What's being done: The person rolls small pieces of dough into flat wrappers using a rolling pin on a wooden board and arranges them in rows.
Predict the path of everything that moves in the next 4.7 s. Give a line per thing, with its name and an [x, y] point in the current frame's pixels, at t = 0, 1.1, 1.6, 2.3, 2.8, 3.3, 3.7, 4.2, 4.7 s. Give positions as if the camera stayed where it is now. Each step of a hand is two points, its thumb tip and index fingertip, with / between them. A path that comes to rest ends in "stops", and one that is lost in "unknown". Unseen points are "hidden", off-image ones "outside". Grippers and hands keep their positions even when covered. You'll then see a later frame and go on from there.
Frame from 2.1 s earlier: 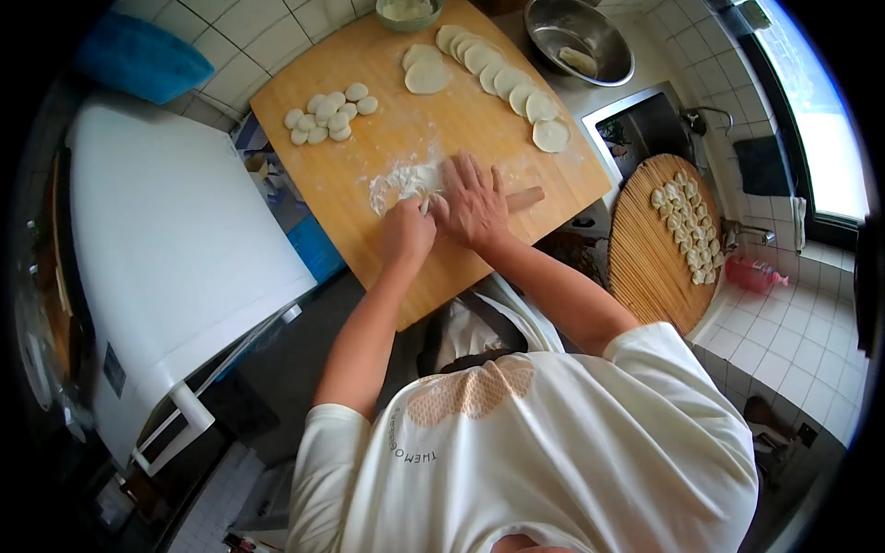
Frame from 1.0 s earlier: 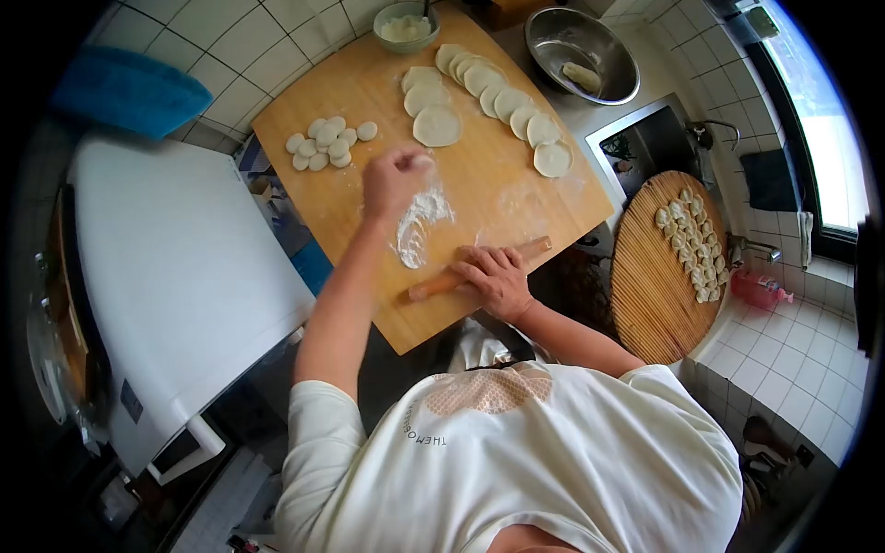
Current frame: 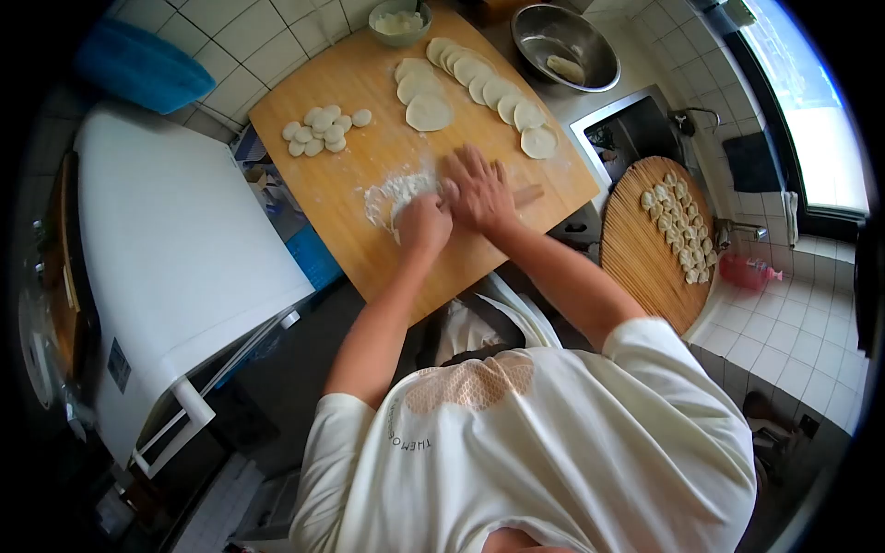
wooden rolling pin: [478, 209] [483, 224] [480, 226] [481, 243] [482, 248] [478, 257] [474, 234] [469, 219] [476, 241]
round piece of dough: [445, 194] [447, 207] [441, 210] [443, 224] [444, 225] [435, 226] [433, 214] [423, 205] [433, 226]
left hand: [446, 206]/[438, 212] [433, 201]/[432, 207] [426, 202]/[425, 205] [430, 218]/[427, 217] [427, 223]/[426, 224] [417, 224]/[416, 221] [413, 204]/[415, 205] [413, 204]/[411, 203] [426, 210]/[421, 210]
right hand: [448, 191]/[454, 162] [453, 210]/[464, 177] [448, 215]/[459, 181] [459, 239]/[465, 205] [458, 256]/[468, 220] [457, 265]/[469, 228] [439, 227]/[451, 191] [430, 205]/[442, 173] [442, 247]/[451, 210]

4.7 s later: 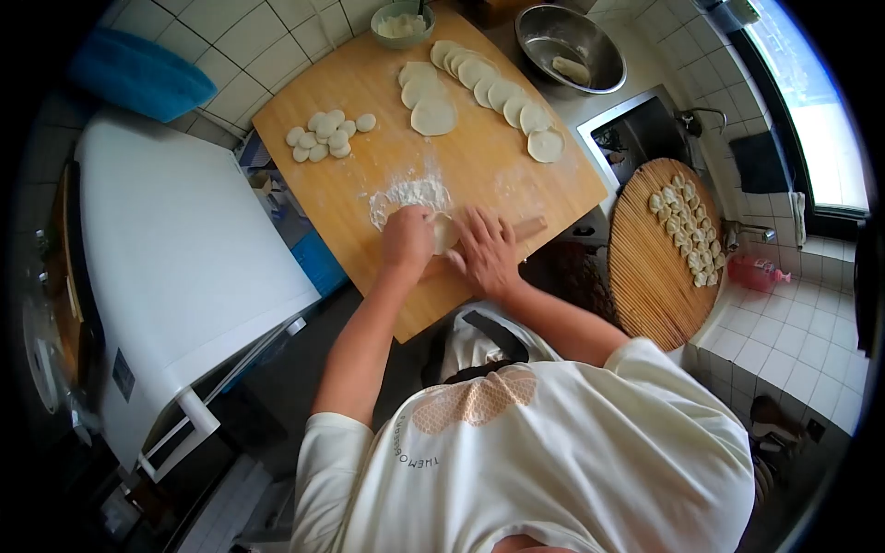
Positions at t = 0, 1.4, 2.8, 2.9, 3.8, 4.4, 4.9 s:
wooden rolling pin: [483, 247] [487, 249] [494, 234] [484, 212] [482, 212] [474, 199] [472, 195]
round piece of dough: [440, 232] [444, 128] stops
round piece of dough: [366, 123] [433, 187] [452, 224] [449, 200] [446, 204] stops
left hand: [433, 216]/[427, 216] [432, 176]/[426, 158] [445, 221]/[442, 218] [446, 209]/[441, 208] [443, 213]/[439, 215] [434, 201]/[430, 206] [429, 195]/[428, 199]
right hand: [449, 253]/[458, 216] [476, 269]/[466, 247] [471, 229]/[474, 196] [451, 188]/[456, 157] [449, 199]/[456, 166] [435, 172]/[441, 139] [432, 168]/[442, 138]

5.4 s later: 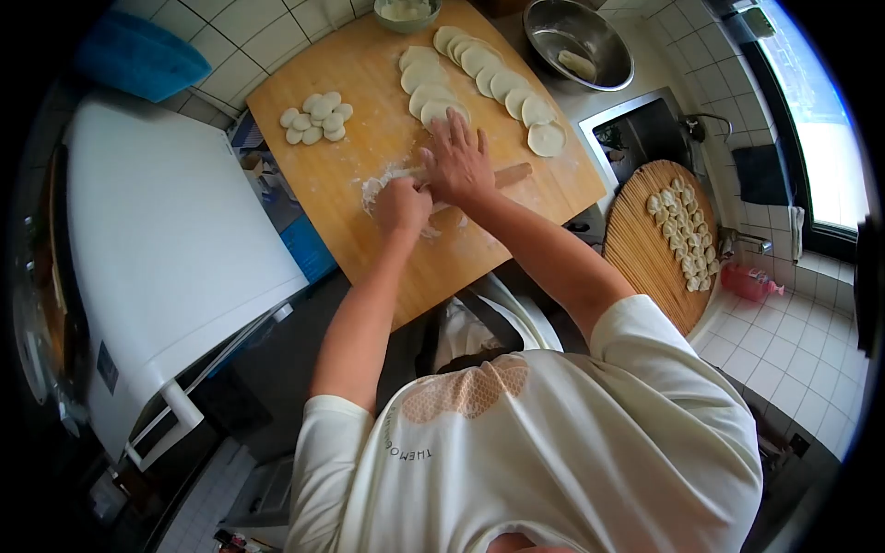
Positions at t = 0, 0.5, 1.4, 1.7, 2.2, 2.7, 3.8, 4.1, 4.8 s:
wooden rolling pin: [467, 187] [470, 191] [472, 242] [471, 221] [471, 232] [471, 231] [495, 215] [497, 236] [487, 197]
round piece of dough: [436, 202] [433, 205] [423, 211] [423, 200] [451, 131] stops
round piece of dough: [332, 122] [332, 122] [332, 122] [332, 122] [334, 120] [336, 125] [453, 211] [447, 212] [445, 188]
left hand: [422, 189]/[420, 190] [419, 193]/[417, 193] [404, 203]/[402, 202] [412, 196]/[414, 196] [349, 119]/[337, 109] [340, 129]/[324, 114] [456, 212]/[448, 208] [440, 207]/[439, 210] [445, 199]/[441, 203]
right hand: [430, 156]/[441, 126] [427, 172]/[437, 138] [448, 253]/[460, 213] [433, 222]/[443, 183] [446, 247]/[448, 212] [446, 248]/[449, 220] [461, 207]/[465, 171] [475, 235]/[481, 198] [451, 173]/[455, 139]

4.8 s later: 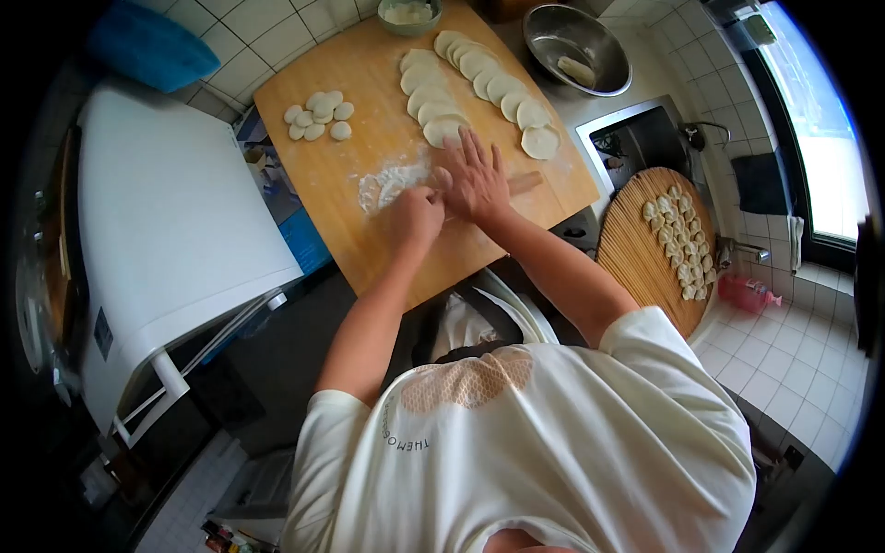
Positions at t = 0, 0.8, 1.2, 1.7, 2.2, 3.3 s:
wooden rolling pin: [478, 196] [481, 233] [479, 235] stops
round piece of dough: [438, 187] [439, 211] [434, 210] [434, 214] [430, 214] [421, 210]
left hand: [438, 197]/[434, 201] [423, 208]/[422, 212] [416, 203]/[415, 202] [414, 200]/[414, 200] [411, 200]/[409, 200] [401, 198]/[401, 197]
right hand: [444, 172]/[449, 139] [459, 234]/[466, 200] [459, 240]/[468, 204] [453, 236]/[463, 201] [449, 233]/[462, 197] [446, 248]/[459, 209]

